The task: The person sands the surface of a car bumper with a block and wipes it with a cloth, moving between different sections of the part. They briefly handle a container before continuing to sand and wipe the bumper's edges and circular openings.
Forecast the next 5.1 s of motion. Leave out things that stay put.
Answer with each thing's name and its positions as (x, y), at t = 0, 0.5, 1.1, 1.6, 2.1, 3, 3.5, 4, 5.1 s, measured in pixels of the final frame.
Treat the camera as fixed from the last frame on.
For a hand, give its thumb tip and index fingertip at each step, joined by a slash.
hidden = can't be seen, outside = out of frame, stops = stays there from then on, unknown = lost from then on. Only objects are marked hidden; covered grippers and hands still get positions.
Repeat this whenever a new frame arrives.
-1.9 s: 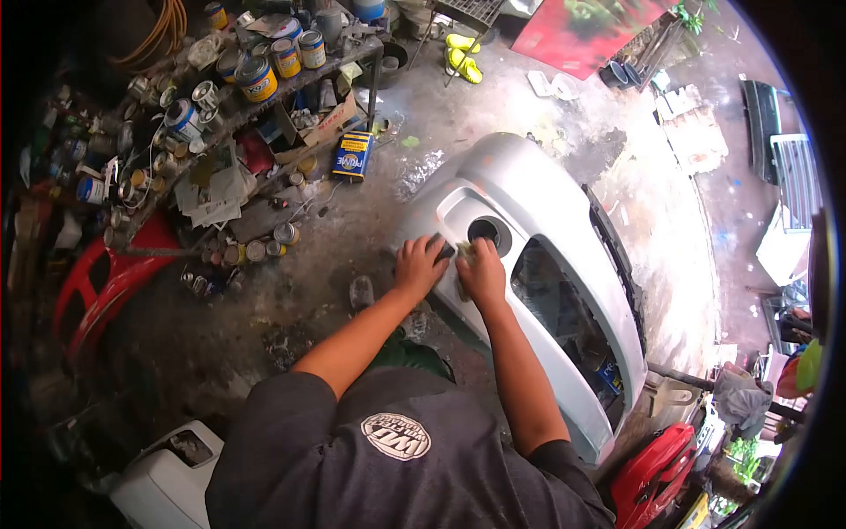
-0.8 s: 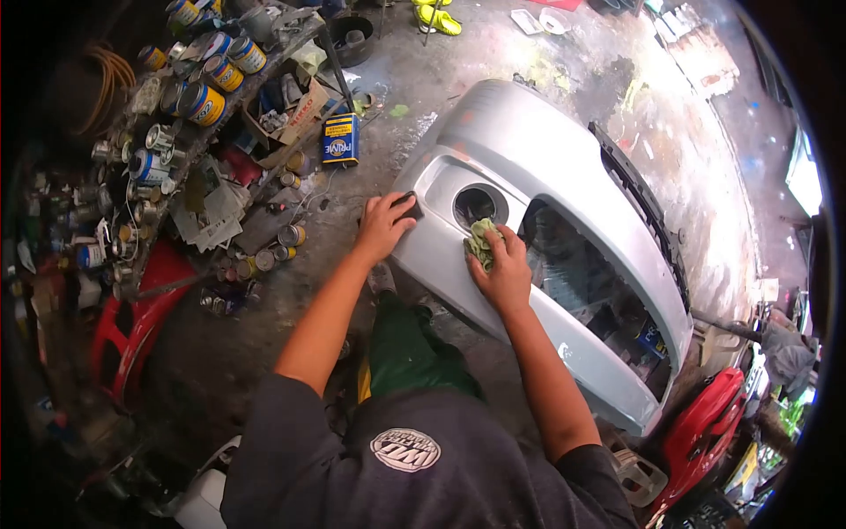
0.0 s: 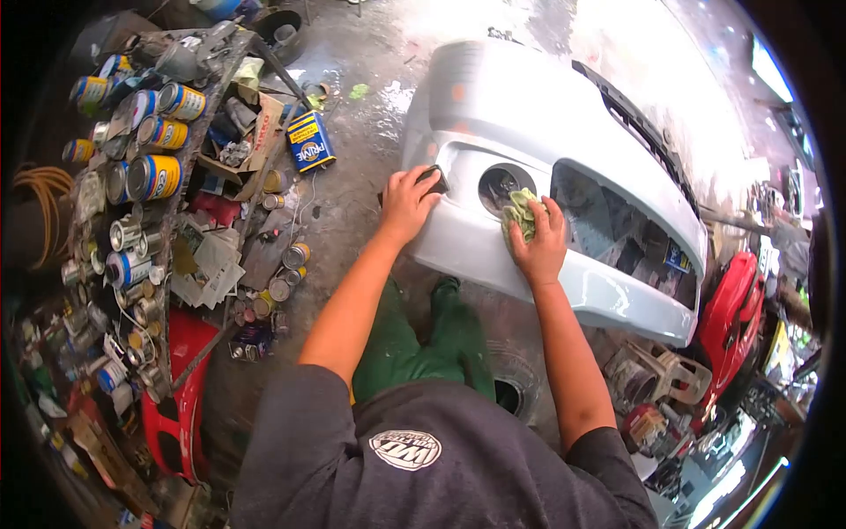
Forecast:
black sanding block: (428, 183) (441, 219) (437, 222) (443, 224) (433, 211) (429, 181) (435, 172) (432, 177) (440, 189)
left hand: (437, 205)/(436, 182) (451, 232)/(436, 207) (444, 229)/(430, 209) (451, 226)/(437, 208) (447, 220)/(433, 201) (431, 200)/(439, 185) (435, 195)/(444, 180) (425, 195)/(438, 186) (438, 196)/(446, 172)

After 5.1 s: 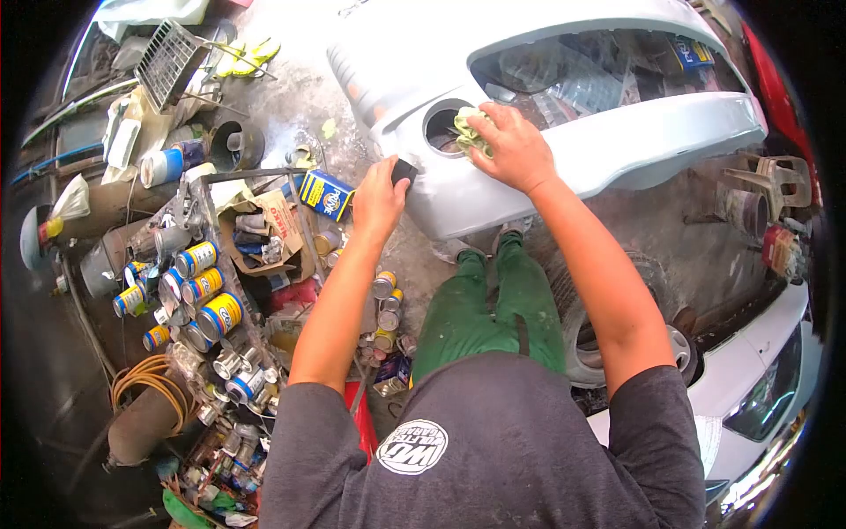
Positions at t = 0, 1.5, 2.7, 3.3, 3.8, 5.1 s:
black sanding block: (400, 173) (388, 226) (418, 247) (404, 207) (398, 219) (418, 226)
light green cloth: (469, 130) (470, 132) (468, 133) (466, 168) (439, 189) (418, 185)
left hand: (405, 180)/(393, 157) (398, 216)/(390, 170) (427, 237)/(410, 187) (411, 209)/(394, 203) (412, 216)/(392, 214) (421, 219)/(408, 218)
right hand: (474, 147)/(470, 118) (474, 147)/(470, 119) (473, 146)/(469, 118) (482, 186)/(476, 170) (455, 200)/(438, 184) (433, 197)/(421, 176)

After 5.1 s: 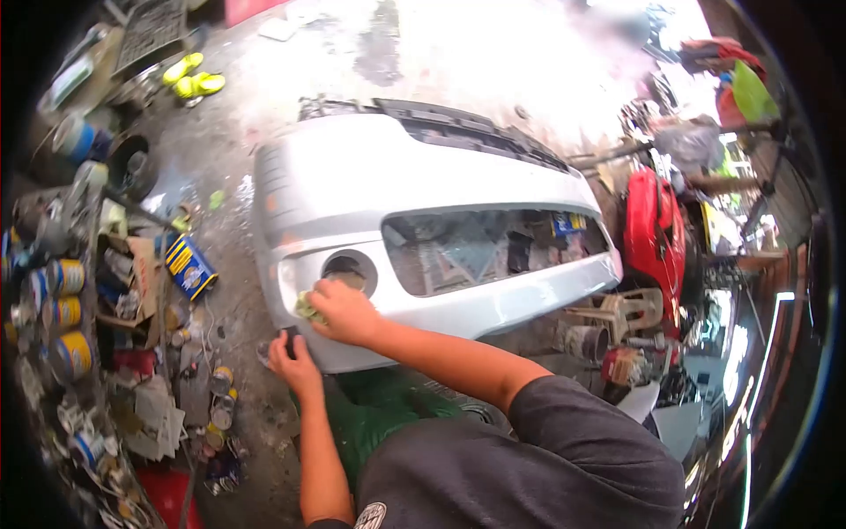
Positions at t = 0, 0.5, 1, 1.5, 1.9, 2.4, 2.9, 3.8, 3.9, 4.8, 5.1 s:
black sanding block: (290, 341) (284, 329) (284, 348) (406, 362) (471, 351) (483, 349) (459, 342) (550, 323) (571, 313) (278, 334) (286, 334)
light green cloth: (308, 307) (318, 307) (391, 318) (437, 335) (479, 324) (483, 321) (461, 308) (554, 294) (577, 288) (337, 332) (329, 305)
silver car bumper: (456, 189) (456, 189) (456, 189) (456, 189) (479, 171) (491, 182) (487, 193) (440, 167) stops
left hand: (295, 336)/(281, 330) (293, 326)/(275, 319) (290, 330)/(272, 314) (395, 337)/(418, 311) (467, 342)/(464, 309) (483, 339)/(470, 310) (457, 332)/(441, 305) (555, 303)/(544, 287) (579, 299)/(570, 281) (286, 330)/(269, 325) (294, 332)/(278, 326)
right hand: (318, 321)/(314, 299) (321, 321)/(318, 298) (391, 306)/(397, 287) (490, 340)/(471, 312) (572, 253)/(566, 253) (597, 260)/(587, 265) (578, 272)/(569, 276) (570, 277)/(558, 264) (579, 269)/(556, 256) (328, 323)/(323, 299) (330, 307)/(323, 277)

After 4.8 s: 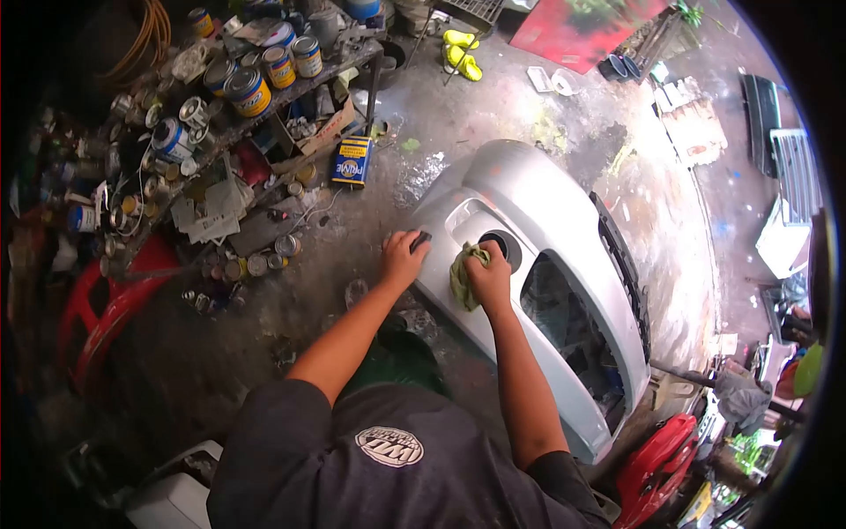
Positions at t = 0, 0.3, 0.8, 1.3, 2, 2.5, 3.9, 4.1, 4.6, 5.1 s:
black sanding block: (418, 242) (418, 249) (425, 223) (415, 244) (422, 242) (432, 219) (510, 333) (515, 342) (599, 359) (614, 342)
light green cloth: (467, 272) (471, 258) (471, 253) (484, 244) (478, 249) (472, 257) (519, 347) (551, 347) (605, 366) (620, 349)
left hand: (428, 245)/(417, 233) (426, 254)/(418, 240) (428, 231)/(424, 218) (423, 242)/(419, 228) (427, 246)/(424, 229) (437, 225)/(433, 212) (537, 318)/(535, 317) (539, 325)/(532, 336) (614, 337)/(611, 358) (622, 324)/(625, 337)
right hand: (471, 261)/(479, 248) (471, 259)/(484, 240) (469, 255)/(484, 236) (477, 257)/(495, 240) (477, 257)/(492, 240) (475, 258)/(490, 239) (549, 350)/(542, 340) (565, 368)/(556, 347) (585, 439)/(584, 431) (613, 444)/(612, 440)

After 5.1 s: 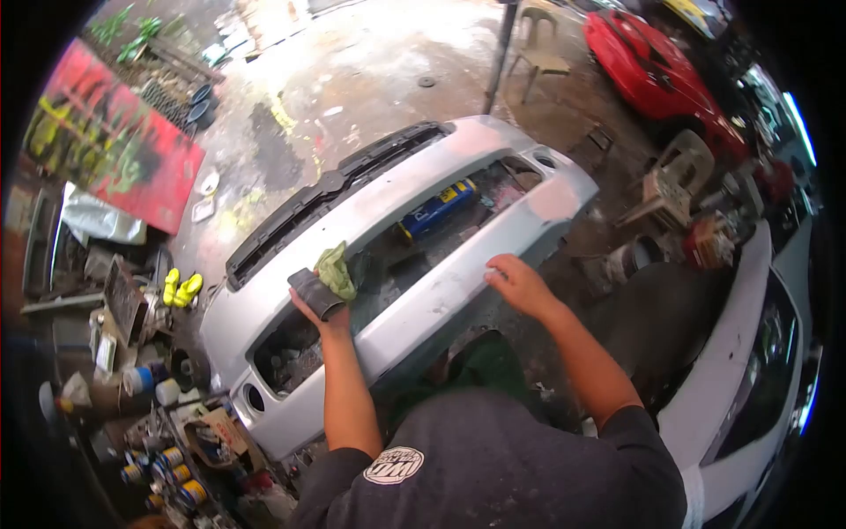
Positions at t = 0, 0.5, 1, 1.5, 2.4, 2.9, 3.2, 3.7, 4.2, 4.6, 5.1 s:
black sanding block: (317, 294) (332, 277) (330, 262) (370, 272) (385, 266) (384, 269) (382, 296) (289, 413) (280, 418) (298, 390) (383, 259)
light green cloth: (336, 271) (356, 259) (355, 240) (393, 252) (408, 254) (402, 256) (403, 277) (294, 376) (281, 387) (310, 358) (405, 241)
silver car bumper: (383, 208) (363, 224) (361, 209) (387, 225) (400, 223) (353, 235) stops
left hand: (290, 291)/(316, 270) (306, 265)/(331, 254) (300, 248)/(324, 238) (340, 257)/(361, 250) (359, 247)/(384, 246) (358, 249)/(380, 246) (353, 283)/(383, 270) (264, 420)/(276, 392) (255, 431)/(263, 399) (268, 391)/(288, 362) (352, 251)/(384, 237)
right hand: (490, 276)/(491, 267) (473, 228)/(487, 229) (490, 217)/(505, 211) (522, 256)/(534, 249) (503, 243)/(515, 247) (500, 240)/(506, 240) (478, 266)/(480, 261) (478, 289)/(477, 268) (472, 288)/(472, 270) (470, 275)/(473, 263) (471, 212)/(473, 205)

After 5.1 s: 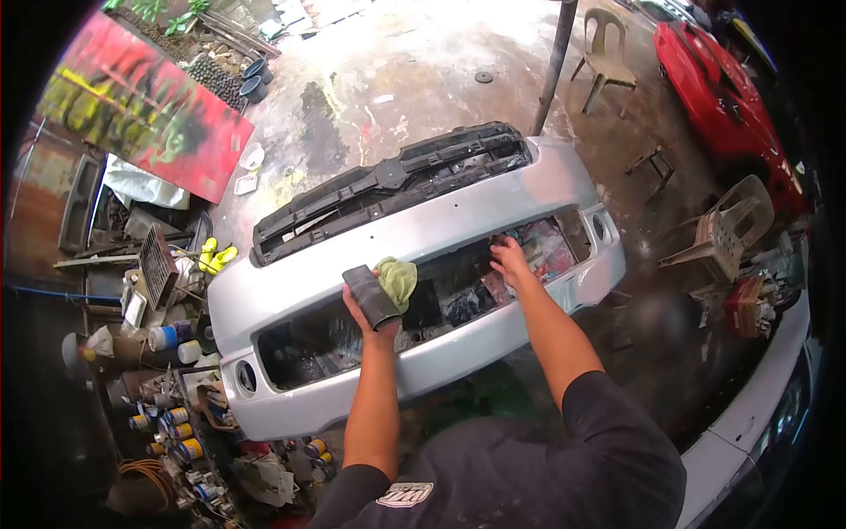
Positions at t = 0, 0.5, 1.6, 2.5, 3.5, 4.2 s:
black sanding block: (371, 296) (366, 299) (363, 295) (318, 371) (328, 358) (335, 361)
light green cloth: (398, 280) (393, 282) (392, 282) (320, 349) hidden hidden
silver car bumper: (412, 233) (412, 233) (412, 233) (405, 241) (330, 273) (319, 283)
blue and yellow thinner can: hidden (460, 260) (425, 313) (410, 304) stops
left hand: (342, 285)/(377, 274) (335, 288)/(370, 275) (337, 283)/(371, 271) (294, 358)/(302, 345) (302, 345)/(310, 342) (310, 347)/(316, 350)
right hand: (490, 245)/(495, 236) (470, 270)/(479, 270) (470, 318)/(474, 317) (472, 315)/(484, 317) (442, 316)/(456, 309) (429, 330)/(450, 325)

